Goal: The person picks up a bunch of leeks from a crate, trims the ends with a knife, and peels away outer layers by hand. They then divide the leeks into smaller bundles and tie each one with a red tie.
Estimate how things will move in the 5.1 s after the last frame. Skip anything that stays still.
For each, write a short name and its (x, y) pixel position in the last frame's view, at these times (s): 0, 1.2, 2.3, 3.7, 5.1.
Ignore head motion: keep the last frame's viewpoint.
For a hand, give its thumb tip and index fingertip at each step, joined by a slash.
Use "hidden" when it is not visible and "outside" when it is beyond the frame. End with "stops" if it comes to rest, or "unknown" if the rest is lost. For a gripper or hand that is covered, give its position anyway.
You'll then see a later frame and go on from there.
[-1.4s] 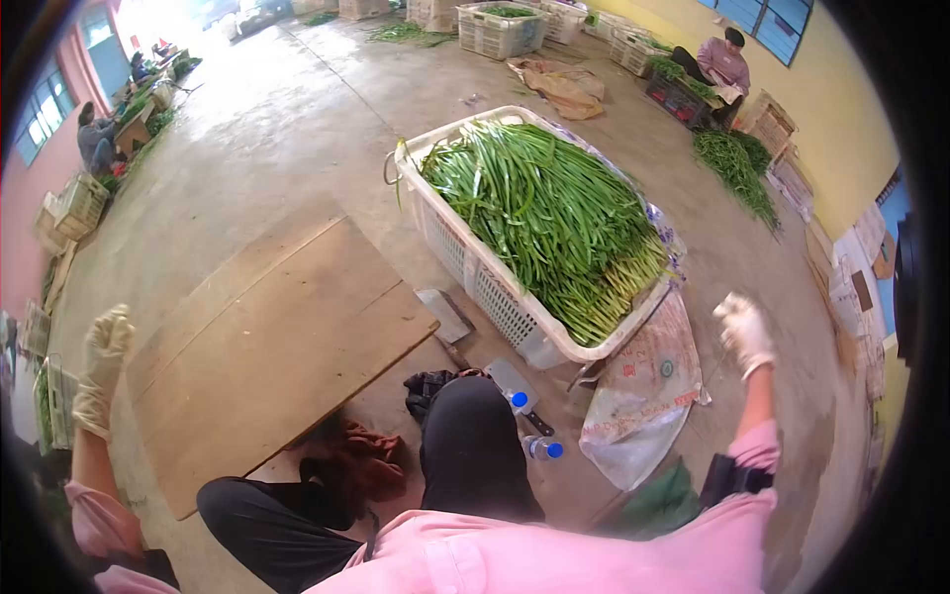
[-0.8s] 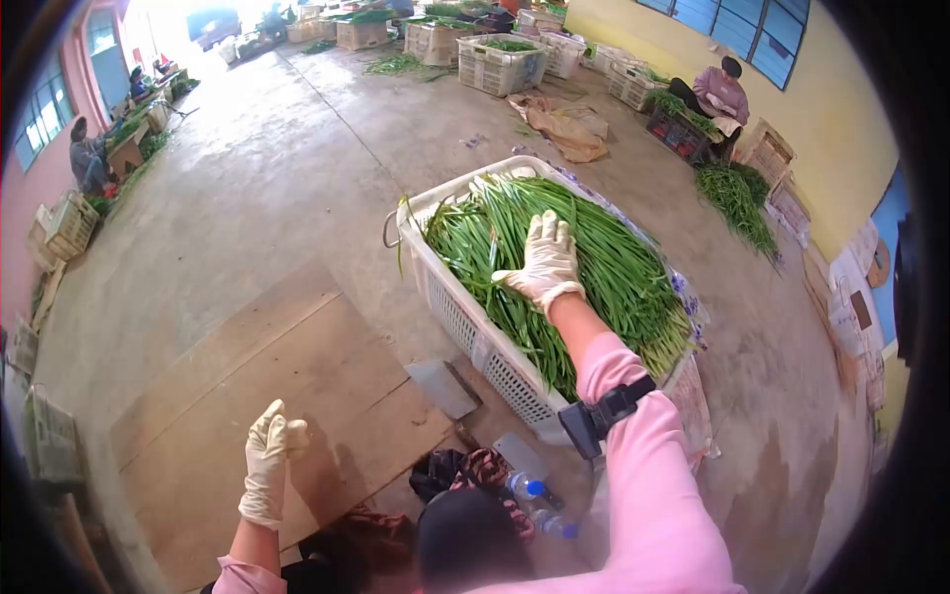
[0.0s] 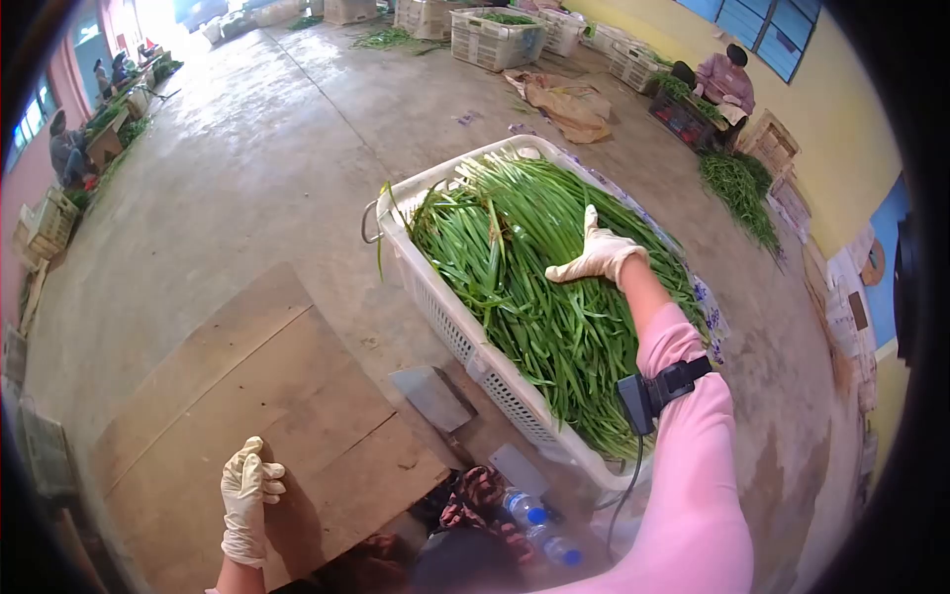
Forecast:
bunch of green leeks: (561, 215) (594, 215) (527, 304) (559, 367) (542, 369)
left hand: (251, 455)/(259, 448) (252, 456)/(265, 449) (420, 397)/(435, 388) (534, 417)/(534, 351) (473, 369)/(486, 358)
right hand: (552, 279)/(598, 210) (616, 269)/(644, 218) (626, 376)/(640, 304) (510, 375)/(510, 314) (562, 249)/(589, 189)

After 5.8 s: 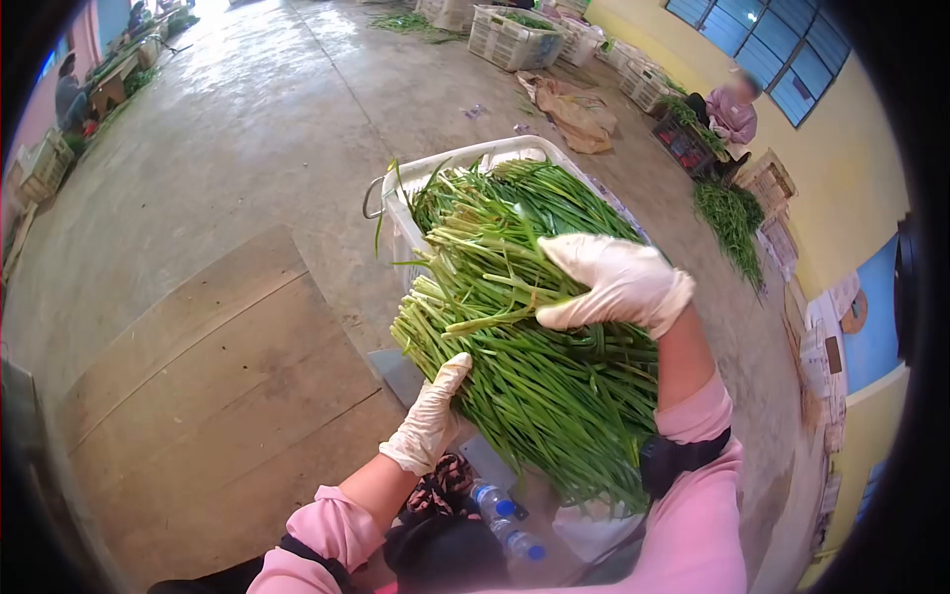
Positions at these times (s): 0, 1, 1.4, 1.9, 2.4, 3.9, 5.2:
bunch of green leeks: (527, 364) (524, 385) (629, 429) (528, 412) (514, 396) (147, 473) (205, 455)
left hand: (465, 356)/(477, 346) (508, 379)/(499, 345) (642, 454)/(562, 326) (487, 393)/(492, 371) (478, 385)/(490, 368) (144, 512)/(164, 475) (135, 455)/(118, 423)
right hand: (547, 313)/(548, 250) (456, 311)/(475, 272) (670, 379)/(641, 322) (440, 324)/(462, 303) (455, 291)/(480, 266) (103, 518)/(126, 475) (235, 520)/(268, 541)

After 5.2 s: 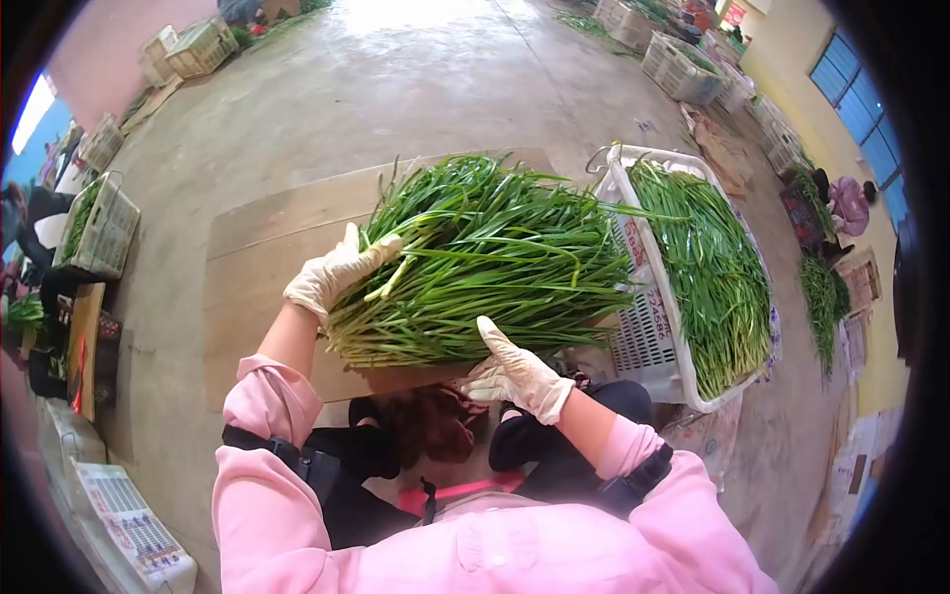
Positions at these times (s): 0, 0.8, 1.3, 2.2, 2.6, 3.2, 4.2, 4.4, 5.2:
bunch of green leeks: (475, 267) (445, 250) (431, 288) (344, 310) (363, 328) (382, 341) (330, 344) (311, 337) (350, 333)
large bunch of green leeks: hidden hidden hidden (459, 250) (459, 250) (459, 250) (456, 218) (480, 194) (457, 249)
left hand: (396, 247)/(345, 232) (460, 315)/(456, 308) (344, 348)/(361, 360) (373, 336)/(393, 326) (399, 343)/(398, 325) (365, 338)/(390, 326) (317, 373)/(332, 361) (294, 377)/(309, 362) (356, 359)/(380, 339)
right hand: (486, 324)/(469, 370) (509, 224)/(539, 209) (472, 284)/(510, 261) (396, 401)/(410, 338) (393, 329)/(443, 330) (430, 334)/(452, 336) (489, 274)/(483, 213) (506, 246)/(520, 184) (362, 399)/(364, 336)

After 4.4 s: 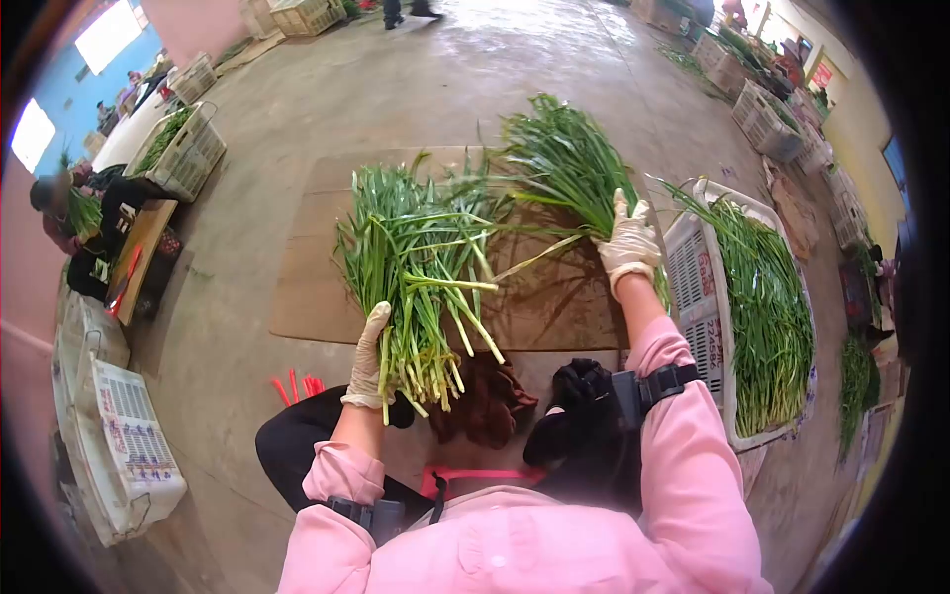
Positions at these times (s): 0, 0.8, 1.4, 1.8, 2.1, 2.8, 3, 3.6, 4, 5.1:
bunch of green leeks: (413, 275) (456, 276) (421, 275) (428, 260) (496, 130) (536, 194) (562, 196) (680, 225) (682, 228) (672, 245)
large bunch of green leeks: (591, 186) (545, 183) stops
reddish-brown cloth: (482, 404) (482, 404) (482, 404) (482, 404) (482, 404) (482, 404) (482, 404) (482, 404) (481, 404) (470, 462)
left hand: (386, 308)/(402, 298) (461, 297)/(481, 290) (456, 315)/(473, 302) (457, 297)/(473, 283) (535, 273)/(517, 216) (549, 279)/(553, 185) (566, 277)/(550, 180) (468, 361)/(467, 379) (484, 407)/(472, 382) (554, 430)/(524, 405)
right hand: (600, 241)/(622, 188) (454, 339)/(463, 286) (458, 389)/(469, 316) (506, 275)/(518, 217) (457, 146)/(463, 101) (475, 238)/(473, 168) (526, 157)/(517, 139) (784, 126)/(756, 100) (794, 128)/(773, 110) (777, 147)/(758, 136)

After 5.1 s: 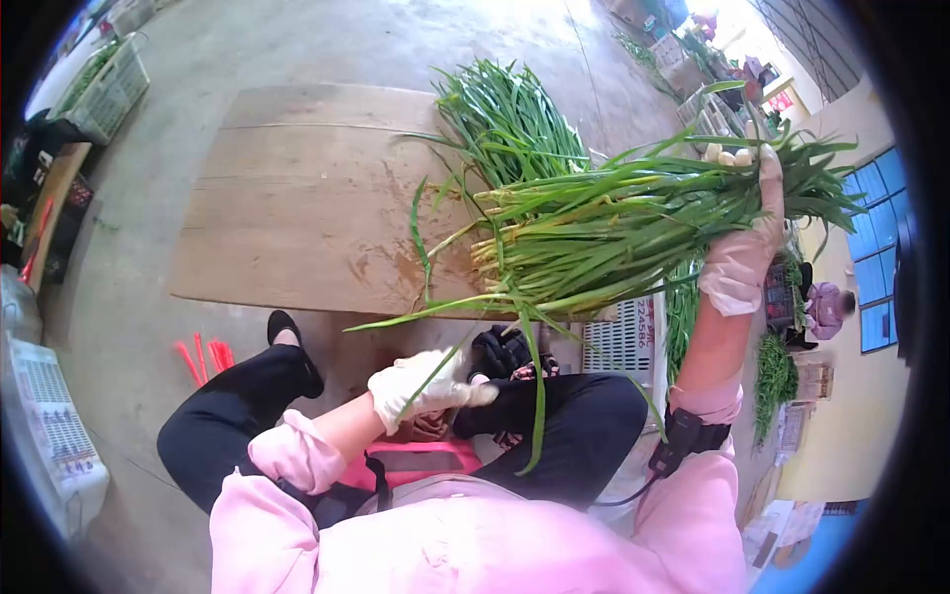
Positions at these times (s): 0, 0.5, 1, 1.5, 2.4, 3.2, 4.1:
bunch of green leeks: (638, 223) (657, 240) (677, 248) (631, 276) (612, 260) (604, 237) (235, 300)
left hand: (501, 404)/(461, 374) (446, 285)/(454, 286) (363, 362)/(338, 344) (372, 256)/(373, 260) (375, 267)/(400, 260) (574, 373)/(511, 153) (135, 266)/(156, 246)
right hand: (764, 157)/(747, 142) (809, 182)/(784, 158) (841, 191)/(817, 144) (798, 189)/(767, 142) (762, 163)/(735, 149) (597, 129)/(557, 89) (410, 340)/(420, 280)

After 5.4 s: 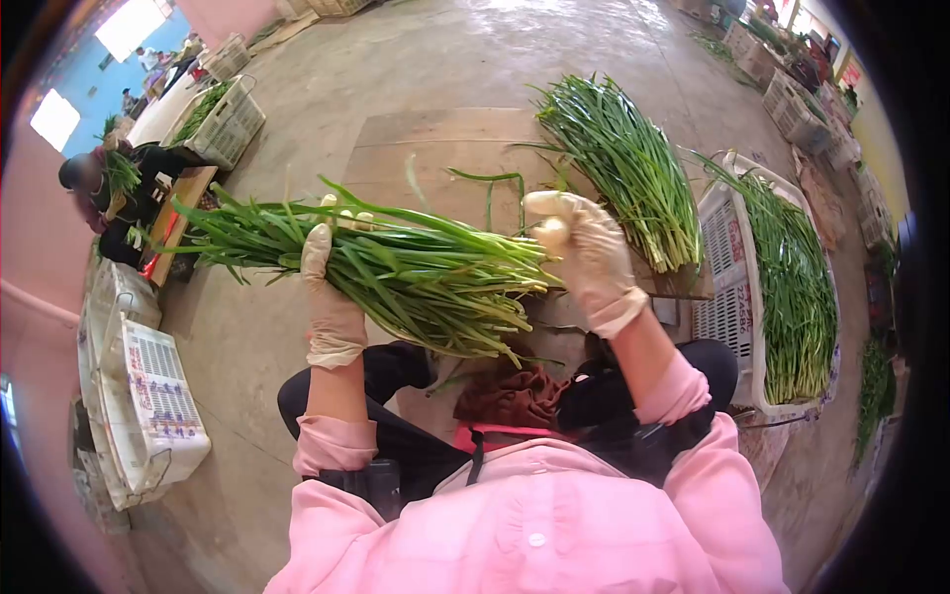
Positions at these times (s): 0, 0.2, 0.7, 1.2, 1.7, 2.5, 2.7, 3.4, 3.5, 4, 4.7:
bunch of green leeks: (386, 267) (362, 276) (388, 302) (314, 266) (336, 237) (423, 190) (425, 203) (394, 208) (387, 206) (396, 210) (408, 209)
water bottle with blue cap: hidden hidden hidden hidden hidden hidden (678, 395) (678, 395) (680, 397) (688, 409) (705, 432)
left hand: (319, 228)/(339, 209) (279, 249)/(294, 233) (308, 265)/(331, 219) (220, 258)/(240, 237) (240, 228)/(261, 211) (354, 179)/(373, 173) (364, 199)/(379, 200) (330, 177)/(313, 205) (331, 155)/(320, 180) (361, 157)/(362, 144) (402, 164)/(397, 153)
right hand: (567, 199)/(545, 200) (606, 219)/(591, 220) (442, 259)/(424, 261) (571, 307)/(569, 269) (479, 324)/(460, 295) (736, 286)/(730, 270) (723, 372)/(727, 360) (689, 353)/(689, 359) (698, 373)/(704, 378) (699, 415)/(712, 411) (712, 435)/(720, 438)

